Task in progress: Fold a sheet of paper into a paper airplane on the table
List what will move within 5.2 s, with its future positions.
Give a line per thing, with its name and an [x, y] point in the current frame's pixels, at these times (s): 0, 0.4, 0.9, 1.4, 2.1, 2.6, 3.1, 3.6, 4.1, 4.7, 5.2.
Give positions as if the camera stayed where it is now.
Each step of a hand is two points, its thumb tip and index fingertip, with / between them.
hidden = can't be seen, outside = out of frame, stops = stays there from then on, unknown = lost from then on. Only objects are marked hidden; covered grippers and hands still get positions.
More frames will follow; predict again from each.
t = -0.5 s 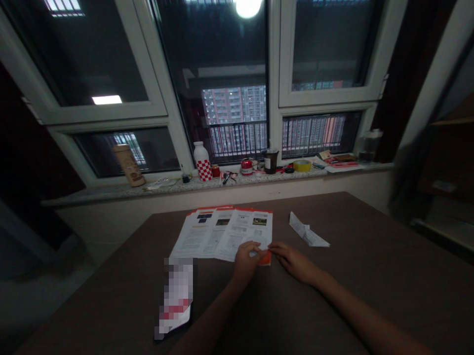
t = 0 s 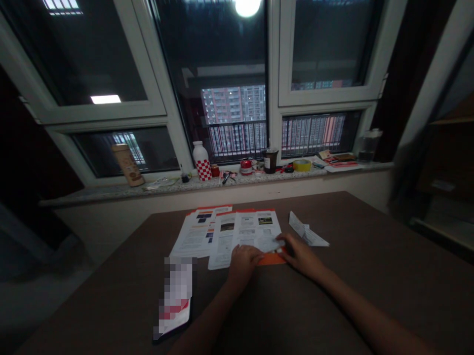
white printed sheet with red header and green picture: [258, 233] [264, 231] [267, 231] [267, 230] [268, 230] [269, 230] [272, 232] [270, 239] [268, 238] [266, 234] [265, 230]
orange printed sheet: [270, 258] [271, 257] [269, 257] [269, 256] [269, 256] [269, 257] [271, 260] [273, 269] [271, 272] [273, 273] [270, 269]
white printed sheet with dark picture: [224, 239] [231, 234] [235, 232] [235, 233] [235, 233] [237, 232] [241, 231] [240, 233] [241, 232] [240, 230] [236, 231]
folded paper boat: [306, 233] [306, 233] [306, 233] [306, 233] [306, 233] [308, 233] [309, 231] [314, 233] [316, 233] [320, 237] [323, 237]
right hand: [282, 253]/[278, 242] [286, 248]/[285, 250] [285, 251]/[282, 251] [284, 247]/[286, 249] [286, 246]/[288, 248] [285, 246]/[285, 245] [292, 244]/[287, 236] [285, 250]/[283, 242] [287, 240]/[289, 238] [288, 239]/[289, 232] [291, 243]/[290, 228]

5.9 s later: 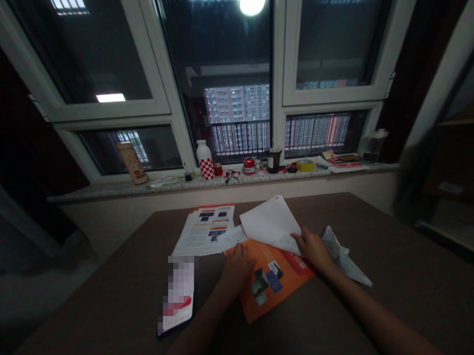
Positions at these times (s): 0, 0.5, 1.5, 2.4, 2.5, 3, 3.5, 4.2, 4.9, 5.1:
white printed sheet with red header and green picture: [272, 225] [267, 232] [271, 222] [272, 221] [273, 222] [275, 230] [284, 226] [294, 222] [299, 220] [301, 220]
orange printed sheet: [268, 274] [259, 277] [262, 277] [261, 278] [261, 278] [258, 276] [258, 275] [256, 274] stops
left hand: [252, 260]/[249, 250] [252, 254]/[245, 253] [252, 257]/[250, 244] [258, 254]/[254, 239] [258, 254]/[256, 239] [252, 252]/[252, 239] [251, 255]/[251, 244] [250, 255]/[250, 245] stops
right hand: [294, 234]/[298, 236] [283, 251]/[285, 238] [293, 235]/[294, 242] [294, 235]/[296, 235] [292, 236]/[295, 234] [291, 244]/[291, 243] [298, 237]/[298, 234] [305, 232]/[309, 232] [310, 229]/[314, 228] [310, 228]/[315, 225]

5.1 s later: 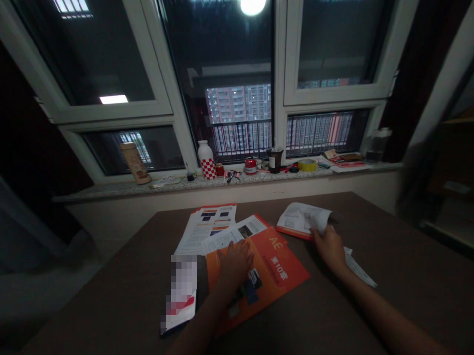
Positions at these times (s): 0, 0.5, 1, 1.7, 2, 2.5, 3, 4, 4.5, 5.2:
white printed sheet with red header and green picture: [303, 220] [281, 211] [273, 233] [274, 233] [276, 232] [284, 225] [285, 224] [286, 221] [283, 222] [276, 235]
orange printed sheet: [256, 271] [254, 273] [242, 270] [242, 267] [241, 262] [242, 257] [240, 247] [228, 232] [219, 230] [212, 229]
white printed sheet with dark picture: [235, 233] [232, 232] [227, 235] [219, 238] [220, 234] [217, 238] [213, 236] [214, 256] [207, 255] [241, 219]
left hand: [250, 254]/[249, 244] [244, 248]/[244, 238] [225, 239]/[228, 232] [235, 245]/[238, 236] [233, 243]/[229, 234] [243, 253]/[241, 243] [239, 243]/[234, 236] [249, 249]/[245, 239] [237, 244]/[236, 236] [236, 247]/[236, 240]
right hand: [313, 228]/[318, 225] [312, 243]/[293, 230] [312, 245]/[303, 243] [310, 248]/[304, 247] [310, 248]/[304, 245] [305, 245]/[307, 246] [299, 244]/[306, 247] [299, 239]/[301, 243] [298, 242]/[296, 240] [304, 245]/[298, 244]

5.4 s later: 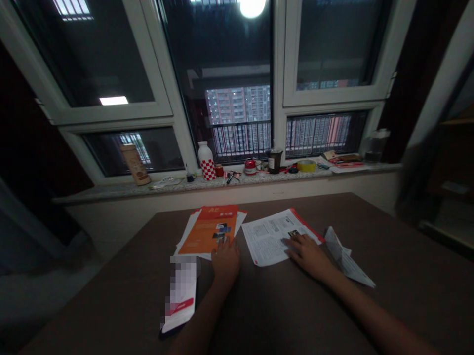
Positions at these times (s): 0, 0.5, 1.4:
left hand: [236, 247]/[235, 239] [238, 245]/[237, 236] [260, 264]/[263, 254]
right hand: [289, 251]/[284, 240] [297, 254]/[285, 249] [297, 257]/[284, 255]

